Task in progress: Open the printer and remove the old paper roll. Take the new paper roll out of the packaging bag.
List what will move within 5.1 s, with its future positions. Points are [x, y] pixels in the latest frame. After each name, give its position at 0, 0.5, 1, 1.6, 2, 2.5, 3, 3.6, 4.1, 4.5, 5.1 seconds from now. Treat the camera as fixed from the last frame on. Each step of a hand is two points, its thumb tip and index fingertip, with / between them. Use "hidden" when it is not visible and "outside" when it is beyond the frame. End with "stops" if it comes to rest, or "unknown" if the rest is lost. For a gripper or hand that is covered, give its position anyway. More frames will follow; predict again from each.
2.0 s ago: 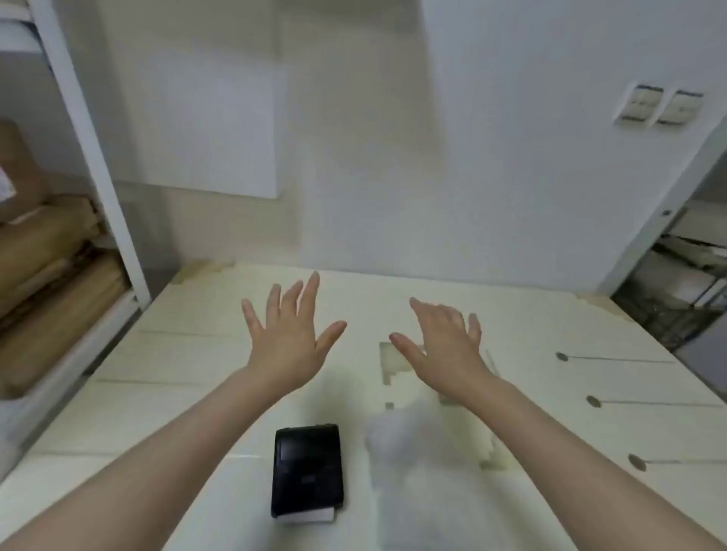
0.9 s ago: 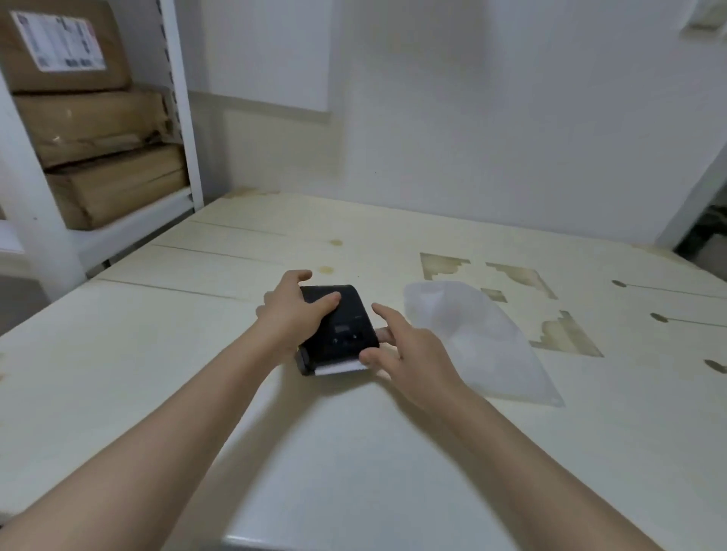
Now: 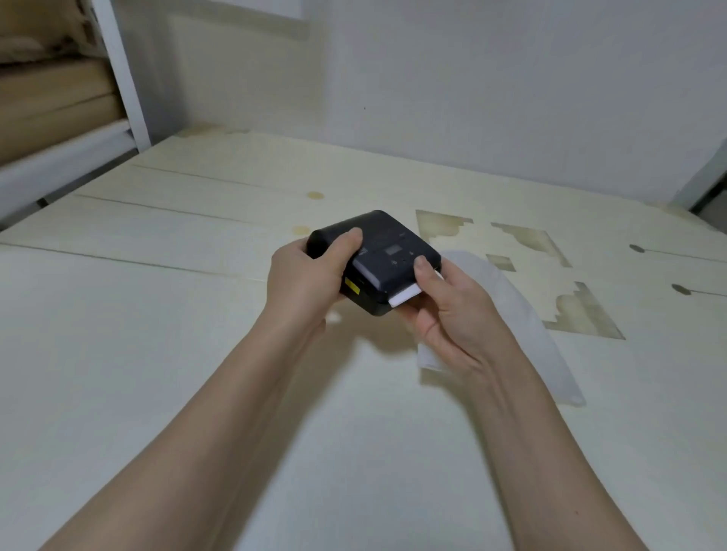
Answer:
black portable printer: [376, 260] [372, 257] [377, 260] [380, 255] [358, 272] [335, 281] [335, 279] [339, 280] [323, 279] stops
old folded white printer paper: [406, 294] [398, 294] [400, 293] [401, 277] [364, 292] [336, 312] [328, 321] [396, 278] [643, 345] [689, 359] [689, 359]
translucent white packaging bag: [511, 327] [511, 327] [511, 327] [511, 327] [511, 327] [511, 327] [511, 327] [511, 327] [511, 327] [498, 307] [493, 299]
left hand: [355, 234]/[355, 240] [349, 229]/[350, 235] [352, 226]/[344, 216] [389, 269]/[340, 211] [329, 197]/[312, 219] [280, 171]/[307, 242] [295, 169]/[302, 215] [312, 198]/[288, 218] [574, 342]/[563, 306] [547, 351]/[532, 346] [565, 321]/[557, 323]
right hand: [414, 259]/[394, 250] [411, 256]/[393, 249] [412, 264]/[401, 248] [409, 274]/[406, 241] [380, 301]/[394, 268] [348, 320]/[371, 277] [330, 341]/[346, 296] [441, 292]/[426, 280] [625, 348]/[624, 341] [603, 389]/[581, 356] [604, 339]/[596, 348]

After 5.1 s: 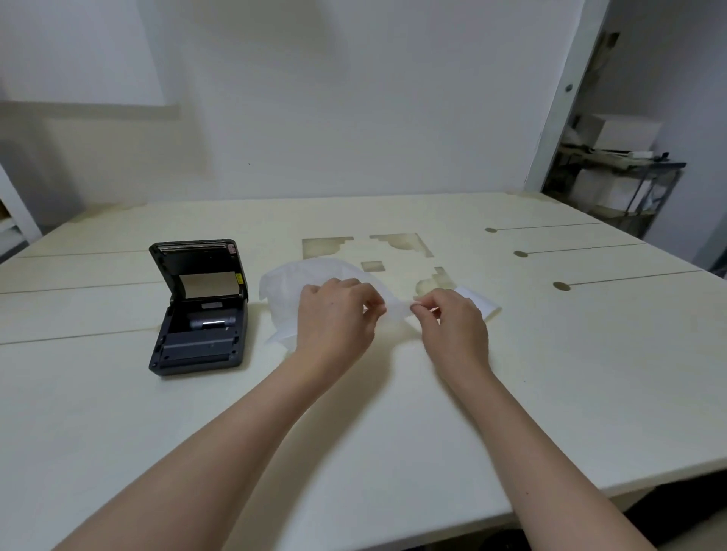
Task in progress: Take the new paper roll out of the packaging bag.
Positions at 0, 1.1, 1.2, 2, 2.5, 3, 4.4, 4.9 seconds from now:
translucent white packaging bag: [318, 293] [359, 303] [347, 297] [335, 243] [326, 257] [296, 266] stops
new white paper roll: hidden hidden hidden [357, 315] [354, 306] [351, 299] [327, 285] [318, 307]
left hand: [379, 296]/[379, 300] [321, 254]/[331, 258] [319, 241]/[334, 237] [353, 277]/[330, 240] [326, 284]/[323, 231] [316, 295]/[334, 278] [314, 276]/[314, 261] [304, 290]/[303, 285]
right hand: [420, 303]/[418, 311] [366, 247]/[386, 267] [360, 249]/[361, 268] [370, 227]/[373, 228] [349, 296]/[367, 277] [358, 309]/[379, 295] [344, 277]/[338, 278] [345, 245]/[338, 256]

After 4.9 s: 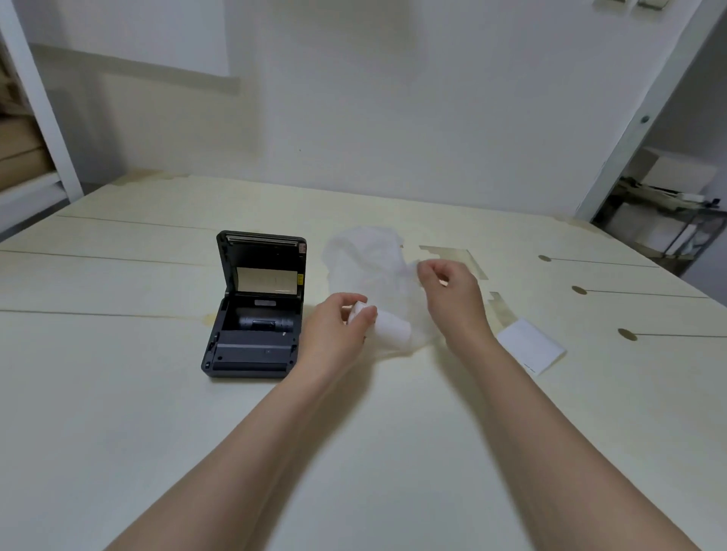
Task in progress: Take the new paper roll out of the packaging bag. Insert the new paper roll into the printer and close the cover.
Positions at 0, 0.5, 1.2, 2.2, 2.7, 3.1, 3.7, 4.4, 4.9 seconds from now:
new white paper roll: [383, 325] [379, 330] [380, 301] [281, 321] [305, 297] [275, 298] [265, 315] [269, 318] [277, 314]
left hand: [371, 305]/[368, 297] [368, 306]/[363, 301] [364, 290]/[365, 276] [262, 302]/[258, 254] [297, 324]/[284, 271] [244, 305]/[256, 274] [226, 310]/[257, 295] [255, 373]/[255, 315] [256, 369]/[255, 320]
right hand: [422, 262]/[413, 272] [394, 311]/[421, 296] [390, 313]/[386, 290] [278, 331]/[282, 269] [300, 309]/[308, 259] [274, 306]/[280, 286] [283, 311]/[275, 305] [283, 321]/[276, 327] [294, 324]/[288, 330]

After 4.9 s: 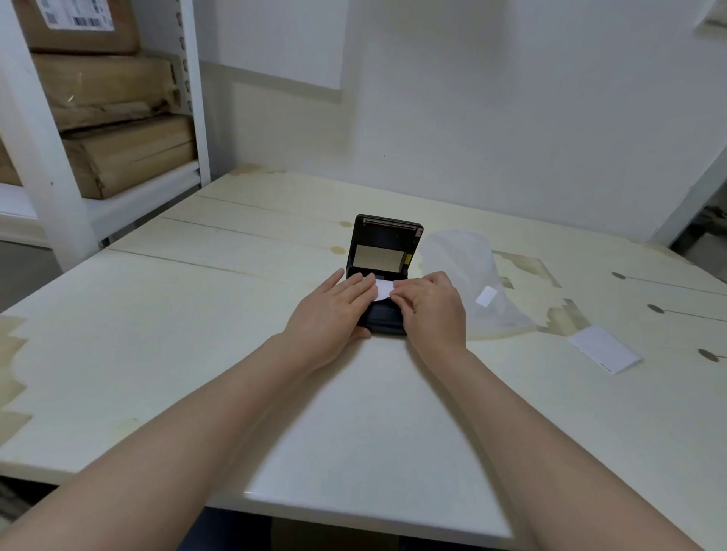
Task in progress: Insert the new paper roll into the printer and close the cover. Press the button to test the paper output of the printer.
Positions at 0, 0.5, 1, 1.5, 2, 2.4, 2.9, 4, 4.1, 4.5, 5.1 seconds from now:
black portable printer: [382, 281] [382, 281] [382, 281] [382, 281] [387, 276] [386, 287] [382, 291] [398, 261] [399, 274] [407, 277] [399, 277]
new white paper roll: [382, 289] [384, 289] [386, 293] [386, 296] [389, 299] [385, 309] [382, 318] hidden hidden hidden hidden
left hand: [361, 331]/[364, 292] [355, 316]/[369, 304] [355, 313]/[363, 319] [377, 305]/[370, 315] [379, 311]/[367, 273] [399, 322]/[356, 228] [358, 324]/[361, 286] [386, 257]/[364, 235] [390, 266]/[355, 244] [397, 277]/[378, 242] [383, 262]/[376, 237]
right hand: [399, 297]/[393, 301] [404, 309]/[399, 311] [402, 321]/[398, 322] [410, 312]/[403, 322] [416, 232]/[411, 213] [402, 294]/[395, 277] [415, 308]/[397, 294] [416, 263]/[423, 258] [419, 276]/[411, 274] [428, 294]/[414, 283] [429, 300]/[424, 271]

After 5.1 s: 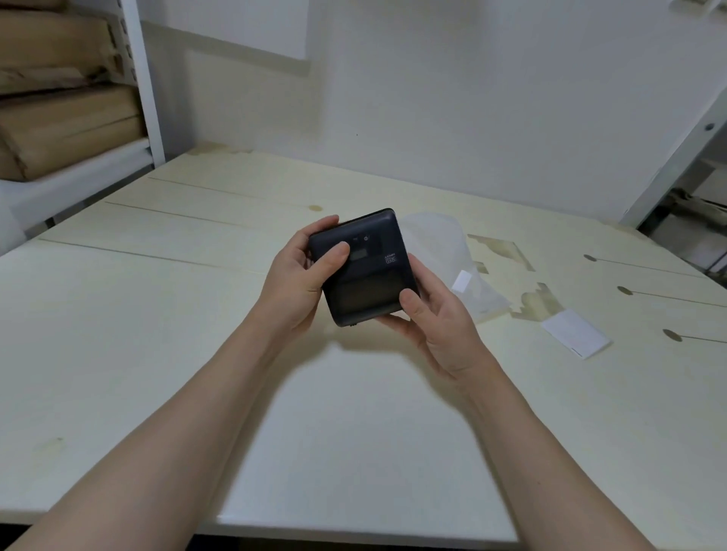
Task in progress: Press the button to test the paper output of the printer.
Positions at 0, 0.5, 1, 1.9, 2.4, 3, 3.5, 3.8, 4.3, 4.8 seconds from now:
black portable printer: [363, 267] [369, 274] [377, 262] [354, 287] stops
new white paper roll: hidden hidden hidden hidden [355, 288] [358, 301] [362, 299] [361, 289] [361, 295] [362, 325]
left hand: [347, 250]/[340, 223] [356, 258]/[339, 222] [357, 259]/[364, 260] [347, 299]/[317, 282] [317, 254]/[324, 265] [323, 317]/[337, 319] [326, 309]/[336, 316] [331, 311]/[341, 293] [329, 319]/[342, 328] [308, 323]/[334, 333]
right hand: [398, 291]/[393, 259] [409, 279]/[421, 256] [412, 248]/[397, 252] [375, 277]/[367, 273] [383, 286]/[385, 249] [377, 298]/[382, 254] [377, 294]/[380, 255] [382, 254]/[383, 234] [382, 266]/[376, 242] [371, 312]/[367, 277]

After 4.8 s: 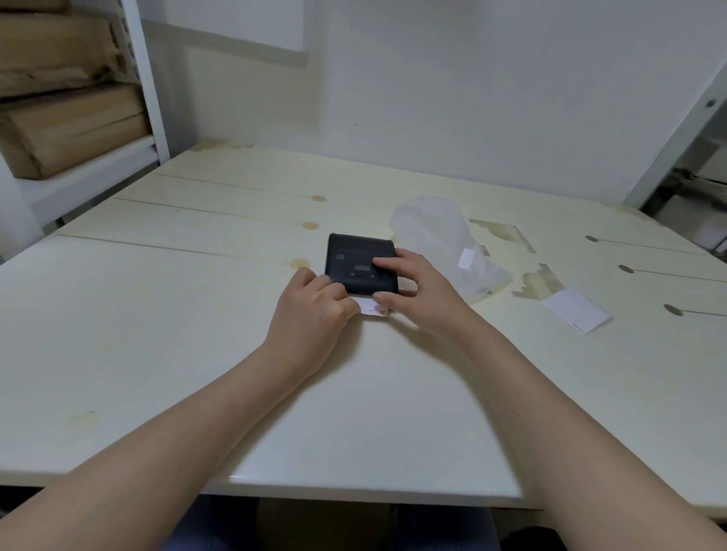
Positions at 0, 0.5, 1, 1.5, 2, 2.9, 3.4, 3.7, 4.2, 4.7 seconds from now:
black portable printer: [361, 266] [361, 269] [365, 269] [379, 245] [378, 259] [359, 259] [365, 265] [368, 261] [376, 259] [376, 259]
new white paper roll: [368, 306] [360, 302] [357, 311] [332, 251] [346, 222] [321, 268] [355, 304] [362, 303] [376, 302] [376, 305]
left hand: [316, 305]/[341, 314] [335, 255]/[320, 255] [334, 268]/[331, 251] [371, 260]/[364, 262] [348, 245]/[349, 237] [355, 272]/[291, 243] [345, 267]/[344, 252] [345, 268]/[340, 239] [367, 279]/[355, 235] [365, 287]/[349, 233]
right hand: [376, 293]/[371, 260] [380, 279]/[394, 237] [379, 248]/[375, 260] [394, 262]/[384, 260] [407, 271]/[398, 242] [393, 253]/[380, 256] [397, 222]/[398, 240] [392, 253]/[380, 240] [402, 246]/[391, 237] [403, 247]/[393, 235]

